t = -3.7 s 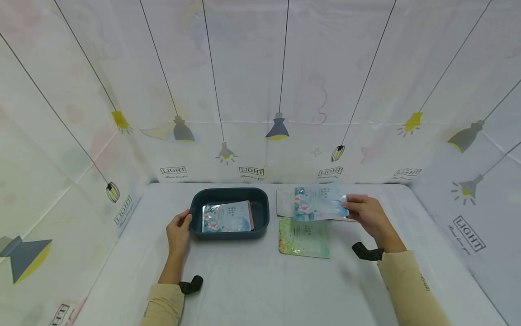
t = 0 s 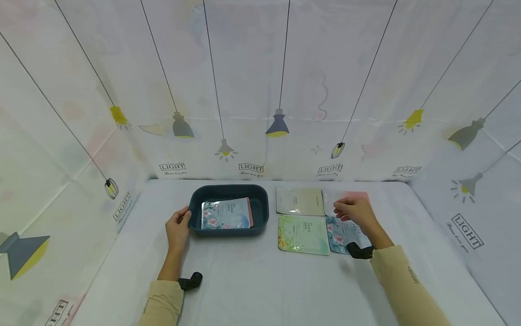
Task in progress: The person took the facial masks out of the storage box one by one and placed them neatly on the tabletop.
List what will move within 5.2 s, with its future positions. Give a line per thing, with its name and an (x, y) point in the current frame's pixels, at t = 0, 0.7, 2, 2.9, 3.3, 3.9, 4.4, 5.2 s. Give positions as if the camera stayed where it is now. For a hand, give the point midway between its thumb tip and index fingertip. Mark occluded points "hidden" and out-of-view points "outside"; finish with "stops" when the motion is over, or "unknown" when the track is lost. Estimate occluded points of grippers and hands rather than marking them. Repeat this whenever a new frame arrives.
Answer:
blue floral facial mask packet: (225, 214) (225, 214) (225, 214) (223, 214) (218, 212) (220, 209) (231, 203) (262, 202)
right hand: (339, 203) (304, 194) (254, 199) (249, 213) (245, 209) (245, 205) (256, 198) (288, 197)

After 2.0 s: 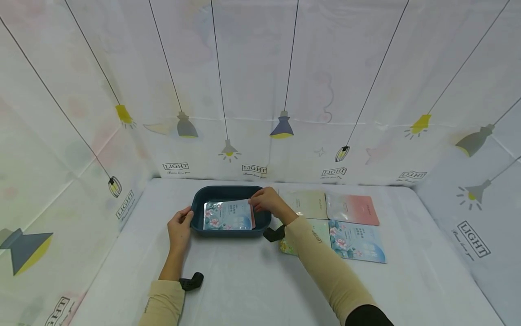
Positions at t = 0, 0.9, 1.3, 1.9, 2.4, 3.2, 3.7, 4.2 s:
blue floral facial mask packet: (228, 216) (225, 215) (220, 213) (223, 209) (234, 204) (265, 204) (293, 215) (307, 238)
right hand: (256, 200) (252, 214) (247, 210) (247, 206) (258, 200) (291, 199) (320, 213) (336, 236)

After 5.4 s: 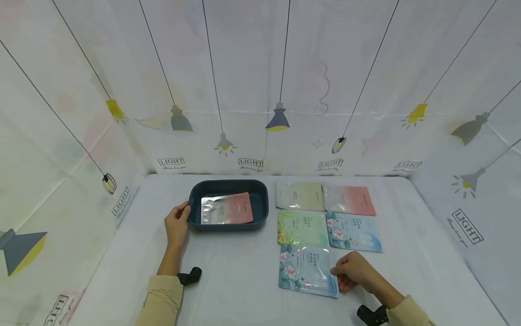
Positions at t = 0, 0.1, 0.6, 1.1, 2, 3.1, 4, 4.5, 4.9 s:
blue floral facial mask packet: (308, 270) (307, 268) (307, 272) (300, 278) stops
right hand: (336, 271) (336, 269) (335, 270) (336, 257) (306, 211) (254, 195) (250, 205) (251, 202) (247, 203)

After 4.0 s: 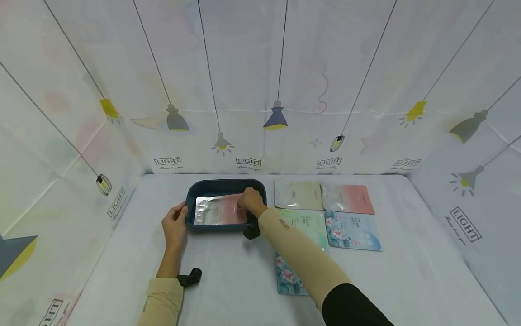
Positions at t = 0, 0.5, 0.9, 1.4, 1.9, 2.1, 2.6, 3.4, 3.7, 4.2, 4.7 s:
pink and silver facial mask packet: (221, 209) (218, 207) (217, 208) (218, 205) (221, 205) (220, 203) (230, 201) (245, 194) (251, 192) (267, 190) (287, 196)
right hand: (248, 205) (249, 202) (245, 203) (243, 199) (248, 199) (246, 196) (254, 192) (269, 185) (275, 184) (293, 183) (314, 188)

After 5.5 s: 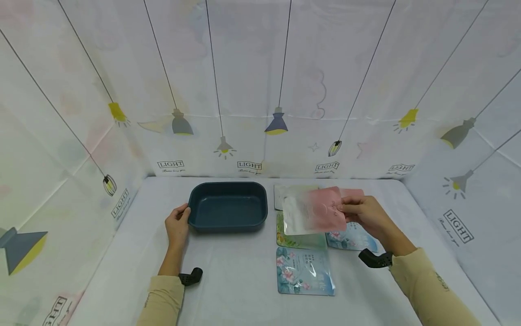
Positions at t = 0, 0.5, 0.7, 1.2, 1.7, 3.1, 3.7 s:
pink and silver facial mask packet: (314, 211) (332, 223) (340, 229) (349, 246) hidden (362, 275) (362, 275)
right hand: (341, 204) (360, 217) (367, 223) (378, 238) unknown

